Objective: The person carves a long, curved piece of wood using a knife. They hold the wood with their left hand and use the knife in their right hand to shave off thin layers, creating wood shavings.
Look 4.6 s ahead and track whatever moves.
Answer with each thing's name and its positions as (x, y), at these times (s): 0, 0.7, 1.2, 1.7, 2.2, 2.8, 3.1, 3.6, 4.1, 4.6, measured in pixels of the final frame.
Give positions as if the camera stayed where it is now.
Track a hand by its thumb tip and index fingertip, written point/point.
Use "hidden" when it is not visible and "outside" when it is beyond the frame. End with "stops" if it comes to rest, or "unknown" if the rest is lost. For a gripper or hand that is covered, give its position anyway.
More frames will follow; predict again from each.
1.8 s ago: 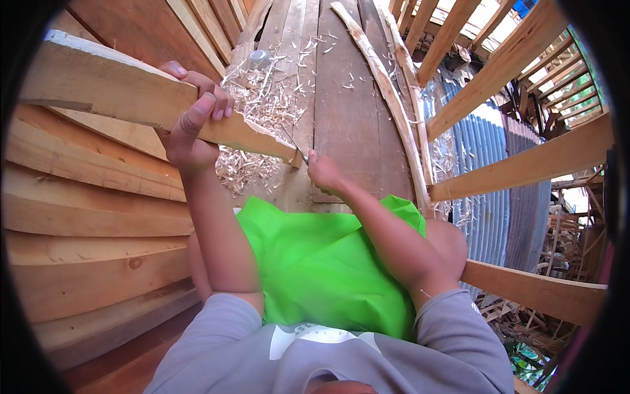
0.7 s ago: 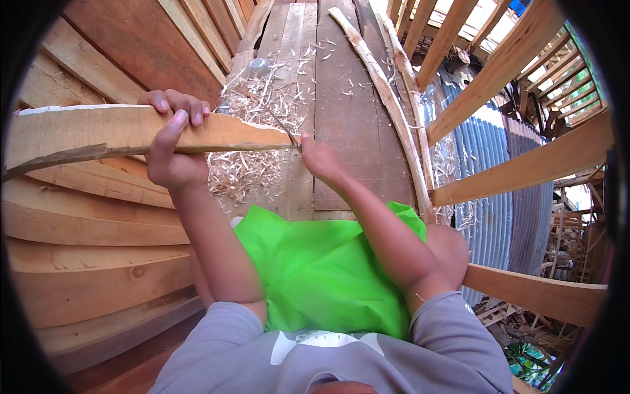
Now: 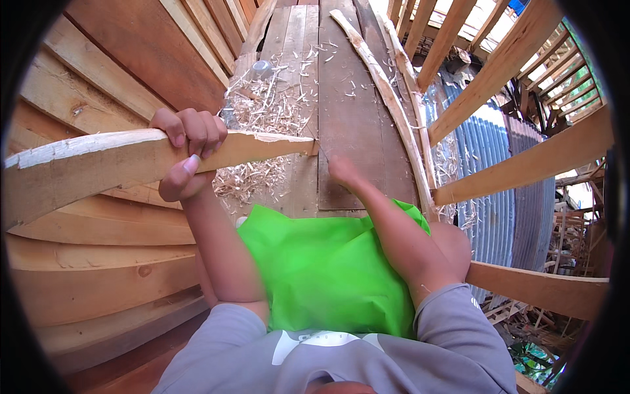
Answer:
long tapered wooden plank: (162, 154) (160, 138) (160, 139) (165, 136) (174, 133) (163, 141) (161, 150) (171, 141) (170, 145) (175, 149)
carving knife with dark handle: (324, 154) (297, 139) (296, 154) (295, 137) (304, 141) (283, 141) (263, 140) (296, 142) (313, 148) (296, 145)
left hand: (192, 167)/(176, 143) (177, 138)/(178, 109) (179, 135)/(179, 114) (188, 136)/(188, 111) (201, 135)/(200, 113) (183, 139)/(180, 118) (192, 148)/(188, 125) (196, 144)/(193, 119) (191, 156)/(193, 130) (189, 169)/(194, 143)
right hand: (323, 154)/(327, 164) (305, 134)/(319, 161) (300, 165)/(312, 173) (297, 143)/(297, 161) (314, 143)/(312, 161) (300, 142)/(300, 163) (293, 138)/(294, 160) (307, 143)/(309, 160) (318, 148)/(320, 165) (309, 146)/(309, 162)

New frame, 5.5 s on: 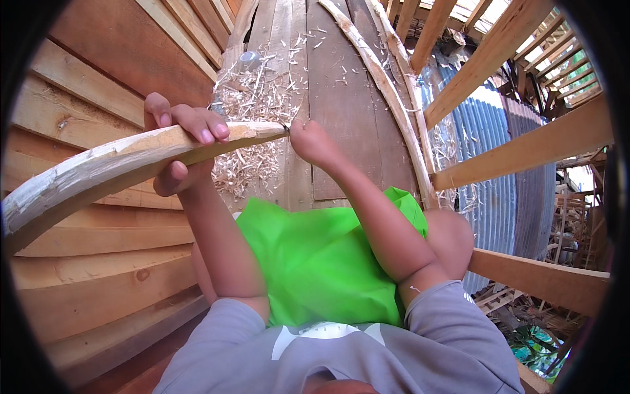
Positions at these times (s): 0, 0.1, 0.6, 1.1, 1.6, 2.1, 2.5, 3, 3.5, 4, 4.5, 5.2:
long tapered wooden plank: (157, 150) (162, 145) (158, 127) (167, 131) (174, 129) (173, 128) (167, 132) (163, 131) (162, 130) (159, 123) (159, 124) (159, 131)
carving knife with dark handle: (286, 128) (314, 129) (307, 124) (310, 127) (298, 116) (303, 122) (286, 123) (293, 112) (300, 120) (316, 117) (309, 116) (277, 120)
left hand: (179, 173)/(165, 116) (175, 171)/(169, 115) (162, 131)/(161, 77) (200, 106)/(185, 106) (208, 111)/(192, 106) (208, 111)/(191, 105) (208, 110)/(193, 106) (215, 111)/(195, 106) (214, 106)/(195, 102) (217, 105)/(195, 103) (219, 105)/(200, 101) (212, 107)/(193, 103)
right hand: (302, 128)/(303, 141) (321, 132)/(319, 145) (312, 131)/(314, 150) (325, 129)/(325, 145) (314, 118)/(311, 134) (320, 123)/(319, 142) (306, 121)/(307, 143) (306, 117)/(305, 135) (311, 123)/(311, 137) (324, 125)/(324, 140) (320, 119)/(318, 134) (301, 119)/(302, 139)

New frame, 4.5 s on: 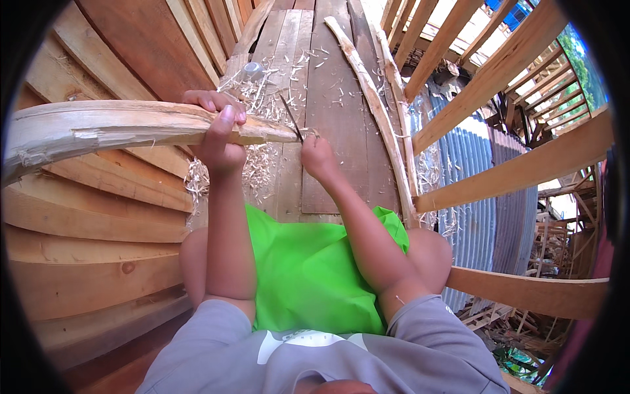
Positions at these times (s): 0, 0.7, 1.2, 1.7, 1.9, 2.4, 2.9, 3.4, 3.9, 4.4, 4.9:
long tapered wooden plank: (167, 123) (166, 129) (161, 133) (159, 128) (160, 127) (156, 127) (167, 130) (161, 124) (118, 111) (135, 78) (155, 109)
carving knife with dark handle: (298, 133) (269, 134) (283, 135) (282, 132) (301, 117) (299, 144) (294, 146) (302, 147) (383, 156) (336, 141) (304, 146)
left hand: (225, 113)/(207, 107) (218, 114)/(200, 108) (216, 116)/(199, 110) (220, 115)/(201, 109) (223, 115)/(204, 109) (223, 114)/(204, 108) (219, 118)/(202, 111) (221, 112)/(202, 109) (238, 116)/(216, 113) (261, 121)/(236, 112) (207, 102)/(188, 95)
right hand: (308, 137)/(305, 151) (292, 135)/(291, 154) (304, 139)/(303, 155) (294, 129)/(296, 155) (307, 125)/(313, 145) (293, 154)/(308, 163) (288, 157)/(303, 170) (298, 159)/(305, 170) (374, 150)/(377, 163) (334, 151)/(335, 161) (306, 154)/(309, 165)

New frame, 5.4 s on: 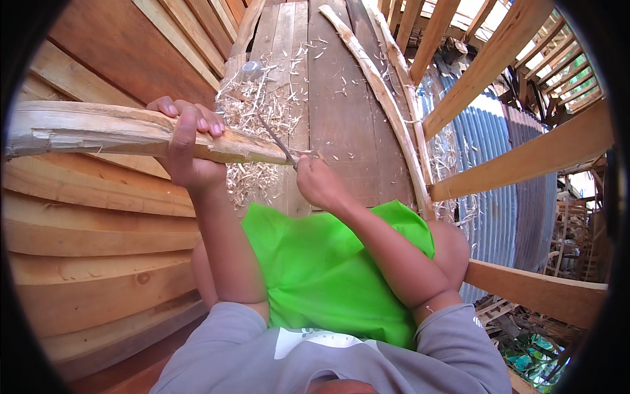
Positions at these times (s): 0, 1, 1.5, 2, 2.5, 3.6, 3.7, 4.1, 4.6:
long tapered wooden plank: (162, 134) (179, 126) (171, 136) (176, 134) (180, 136) (170, 135) (171, 135) (184, 132) (179, 134)
carving knife with dark handle: (289, 157) (302, 150) (309, 149) (324, 152) (300, 144) (323, 153) stops
left hand: (185, 112)/(173, 108) (183, 91)/(178, 104) (189, 104)/(178, 110) (196, 135)/(167, 90) (166, 140)/(180, 109) (175, 138)/(184, 113) stops
right hand: (307, 155)/(310, 176) (320, 154)/(320, 169) (314, 154)/(321, 167) (322, 151)/(330, 156) (319, 143)/(322, 166) (336, 182)/(337, 169) (334, 184)/(336, 171) (321, 174)/(322, 180) (317, 173)/(324, 173)

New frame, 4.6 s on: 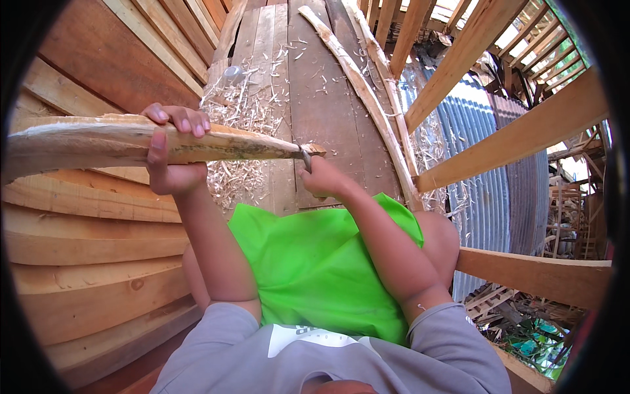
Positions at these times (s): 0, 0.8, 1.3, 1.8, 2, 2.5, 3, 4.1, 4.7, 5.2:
carving knife with dark handle: (305, 157) (304, 144) (303, 152) (283, 142) (283, 146) (277, 143) (269, 146) (314, 148) (314, 150) (295, 144)
left hand: (157, 141)/(161, 119) (161, 138)/(164, 117) (161, 139)/(164, 118) (160, 140)/(162, 119) (160, 136)/(162, 117) (166, 141)/(165, 120) (165, 144)/(165, 124) (167, 143)/(169, 120) stops
right hand: (300, 172)/(306, 171) (308, 160)/(316, 159) (310, 149)/(312, 160) (299, 143)/(305, 162) (301, 143)/(306, 163) (296, 141)/(299, 159) (293, 144)/(302, 162) (319, 147)/(320, 163) (318, 148)/(324, 157) (307, 145)/(312, 160)

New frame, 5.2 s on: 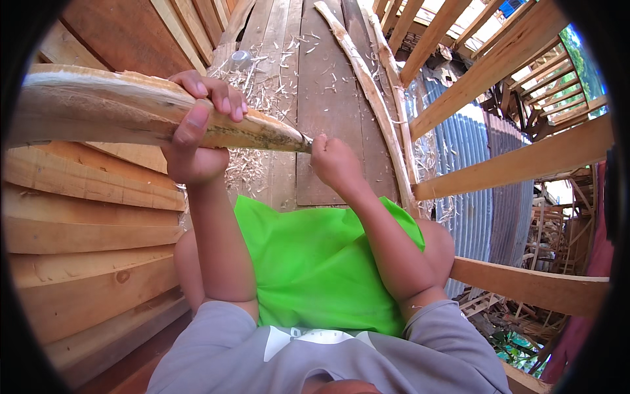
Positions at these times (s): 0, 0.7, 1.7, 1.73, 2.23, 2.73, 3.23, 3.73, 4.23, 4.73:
long tapered wooden plank: (167, 112) (164, 108) (174, 109) (175, 109) (180, 112) (178, 110) (189, 71) (193, 75) (182, 105) (181, 98)
carving knife with dark handle: (306, 138) (324, 142) (328, 136) (328, 136) (334, 136) (338, 113) (327, 129) (320, 125) (322, 126) (309, 137)
left hand: (194, 115)/(198, 89) (205, 102)/(201, 81) (196, 111)/(198, 85) (196, 111)/(198, 85) (193, 110)/(197, 90) (195, 110)/(200, 90) (241, 78)/(205, 42) (259, 80)/(202, 55) (227, 77)/(192, 53) (187, 70)/(168, 54)
right hand: (319, 140)/(320, 156) (336, 137)/(343, 154) (325, 140)/(336, 151) (325, 140)/(336, 152) (335, 130)/(336, 150) (337, 116)/(335, 132) (310, 149)/(321, 127) (312, 141)/(323, 138) (316, 140)/(319, 136) (313, 141)/(315, 154)

